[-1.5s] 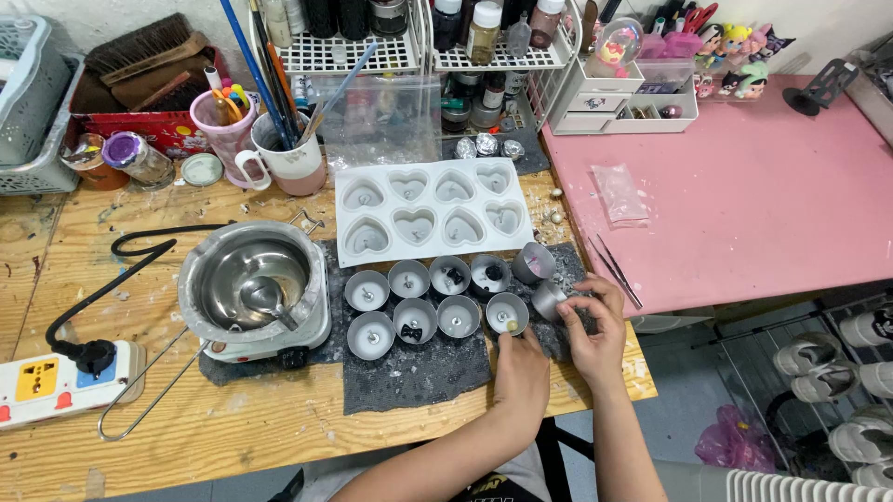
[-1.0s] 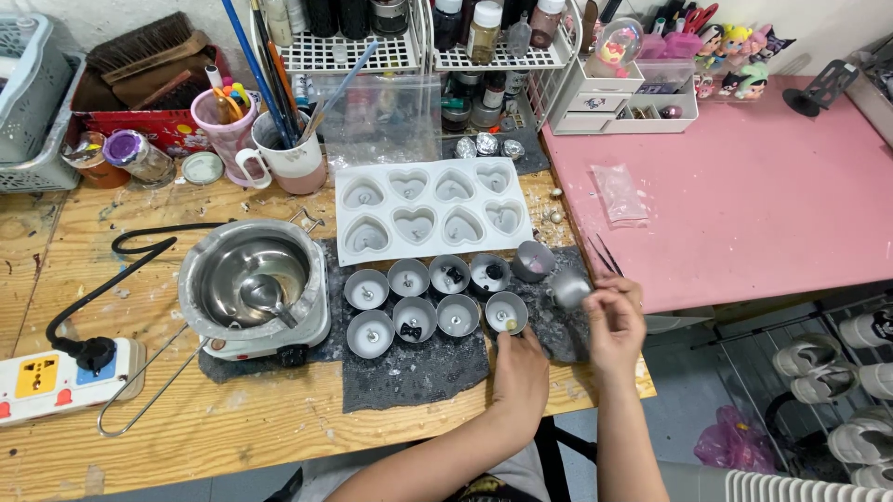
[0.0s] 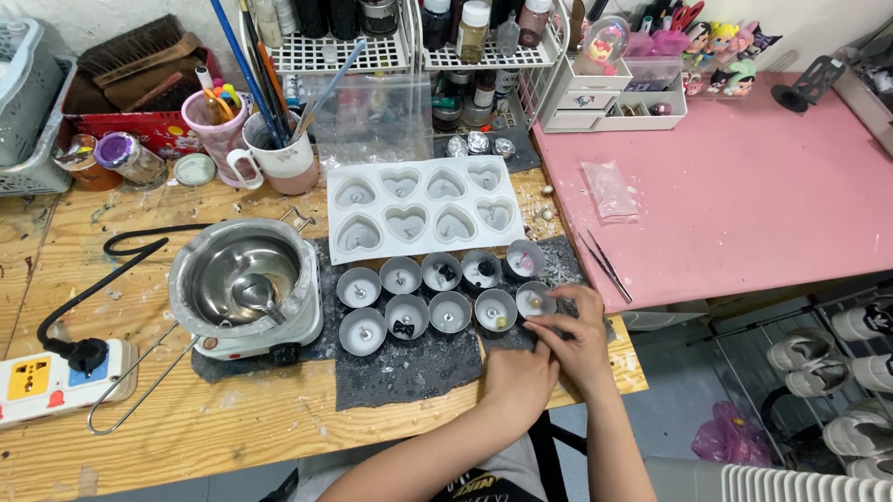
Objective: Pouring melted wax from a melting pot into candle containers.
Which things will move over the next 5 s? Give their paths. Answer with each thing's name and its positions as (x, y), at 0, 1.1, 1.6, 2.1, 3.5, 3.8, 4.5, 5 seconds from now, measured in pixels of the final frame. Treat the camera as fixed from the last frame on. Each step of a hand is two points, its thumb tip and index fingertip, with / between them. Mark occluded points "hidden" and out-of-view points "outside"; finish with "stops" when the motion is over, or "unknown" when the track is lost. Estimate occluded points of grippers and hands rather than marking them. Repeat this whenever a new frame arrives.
metal tweezers: (606, 266) (644, 281) (619, 326) (580, 305) stops
left hand: (554, 362)/(538, 347) (541, 364)/(530, 306) (555, 339)/(529, 293) (545, 332)/(530, 292) (551, 335)/(530, 295) (547, 333)/(532, 293) (543, 325)/(529, 291) (532, 326)/(526, 298)
right hand: (530, 329)/(535, 317) (655, 298)/(663, 297) (592, 319)/(605, 315) (578, 303)/(581, 301) stops

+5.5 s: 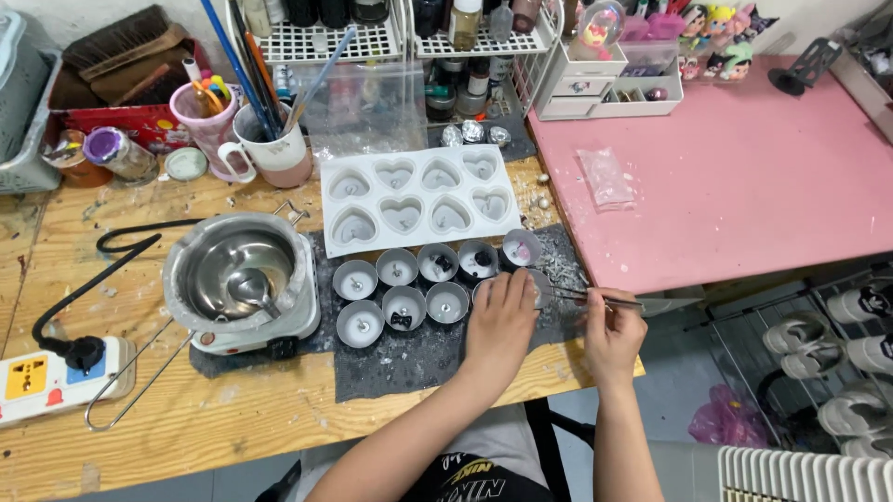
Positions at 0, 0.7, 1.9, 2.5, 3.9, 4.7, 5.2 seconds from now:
metal tweezers: (597, 298) (626, 298) (574, 313) (592, 323) (437, 339) (518, 285) (497, 284)
left hand: (532, 316)/(526, 280) (496, 331)/(496, 323) (527, 323)/(517, 287) (483, 319)/(471, 287) (380, 374)/(365, 354) (383, 372)/(374, 356) (386, 370)/(380, 357)
right hand: (594, 298)/(592, 295) (614, 290)/(620, 284) (568, 310)/(585, 306) (584, 318)/(602, 314) (430, 342)/(441, 336) (510, 293)/(519, 278) (487, 284)/(499, 280)

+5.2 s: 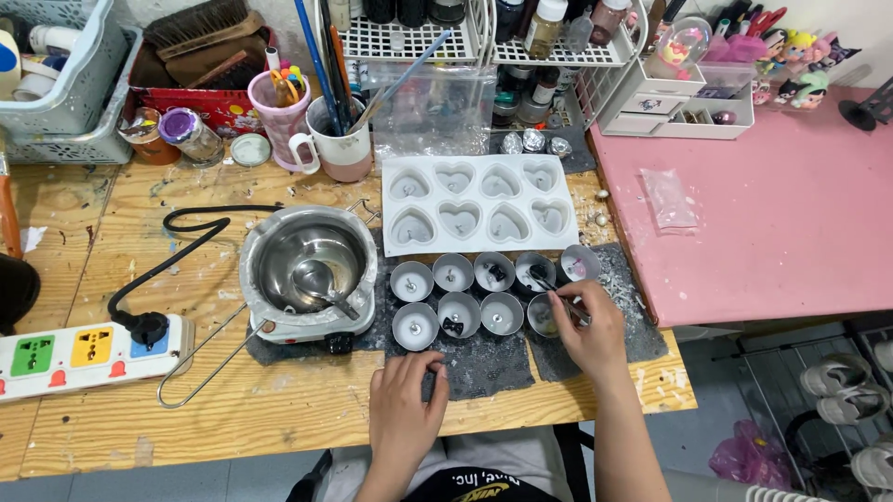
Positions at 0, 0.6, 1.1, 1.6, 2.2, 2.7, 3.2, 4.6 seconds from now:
metal tweezers: (561, 297) (569, 297) (528, 291) (549, 285) (534, 274) (618, 254) (627, 278) (449, 279)
right hand: (551, 296)/(564, 294) (559, 291)/(578, 286) (519, 295)/(531, 286) (535, 296)/(541, 279) (532, 280)/(538, 273) (614, 264)/(624, 256) (624, 284)/(632, 280) (448, 285)/(456, 275)

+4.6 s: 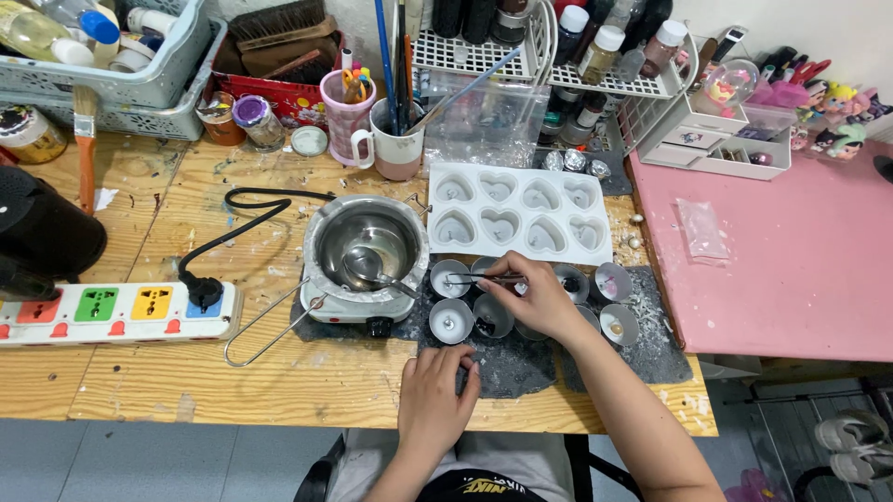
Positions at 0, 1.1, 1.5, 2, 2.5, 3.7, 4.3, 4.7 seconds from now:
metal tweezers: (486, 279) (485, 219) (499, 186) (483, 180) (488, 175) (532, 183) (562, 200) (537, 220)
right hand: (484, 285)/(492, 276) (484, 223)/(489, 219) (498, 188)/(507, 184) (481, 184)/(488, 183) (487, 178)/(494, 175) (533, 184)/(537, 182) (564, 200)/(568, 194) (539, 227)/(542, 221)

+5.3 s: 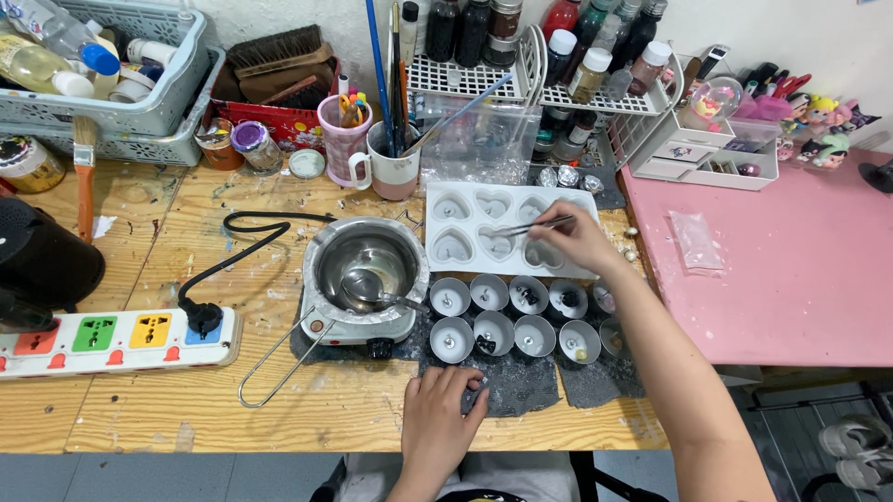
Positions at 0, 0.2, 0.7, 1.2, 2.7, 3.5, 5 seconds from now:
metal tweezers: (533, 227) (580, 204) (579, 250) (577, 247) (586, 206) (623, 251) (608, 217)
right hand: (535, 234)/(539, 229) (582, 208)/(588, 203) (582, 256)/(585, 249) (578, 253)/(583, 248) (578, 212)/(586, 209) (625, 249)/(626, 251) (610, 221)/(615, 216)

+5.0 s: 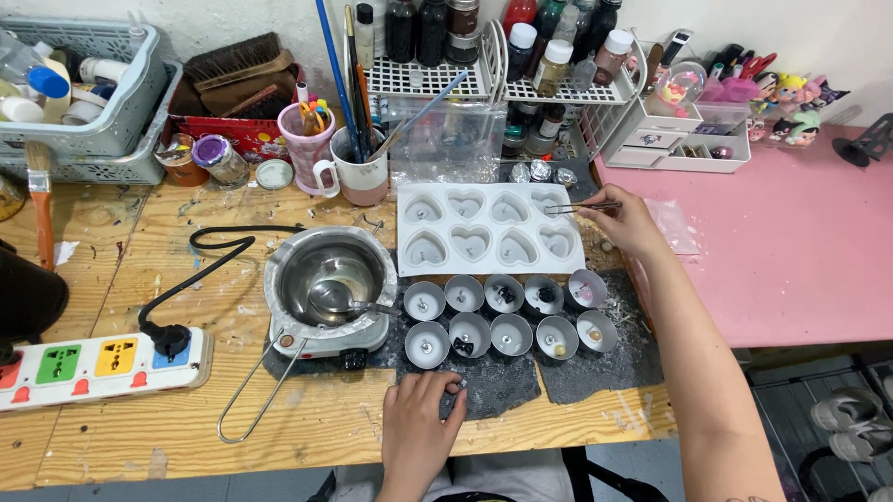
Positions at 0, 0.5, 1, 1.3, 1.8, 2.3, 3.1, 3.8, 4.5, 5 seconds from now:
metal tweezers: (582, 208) (582, 203) (586, 206) (584, 206) (587, 204) (591, 201) (653, 277) (602, 341) (632, 334) (631, 330)
left hand: (463, 396)/(453, 381) (465, 396)/(455, 381) (508, 383)/(503, 367) (552, 345)/(538, 302) (550, 312)/(523, 277) (546, 312)/(517, 280) (483, 395)/(488, 372) (228, 427)/(272, 405) (353, 423)/(375, 413) (365, 376)/(338, 381)
right hand: (584, 212)/(589, 206) (583, 206)/(587, 201) (586, 212)/(591, 206) (584, 214)/(588, 208) (587, 205)/(591, 205) (592, 200)/(596, 201) (640, 276)/(648, 272) (603, 349)/(611, 342) (636, 348)/(642, 328) (638, 348)/(643, 331)

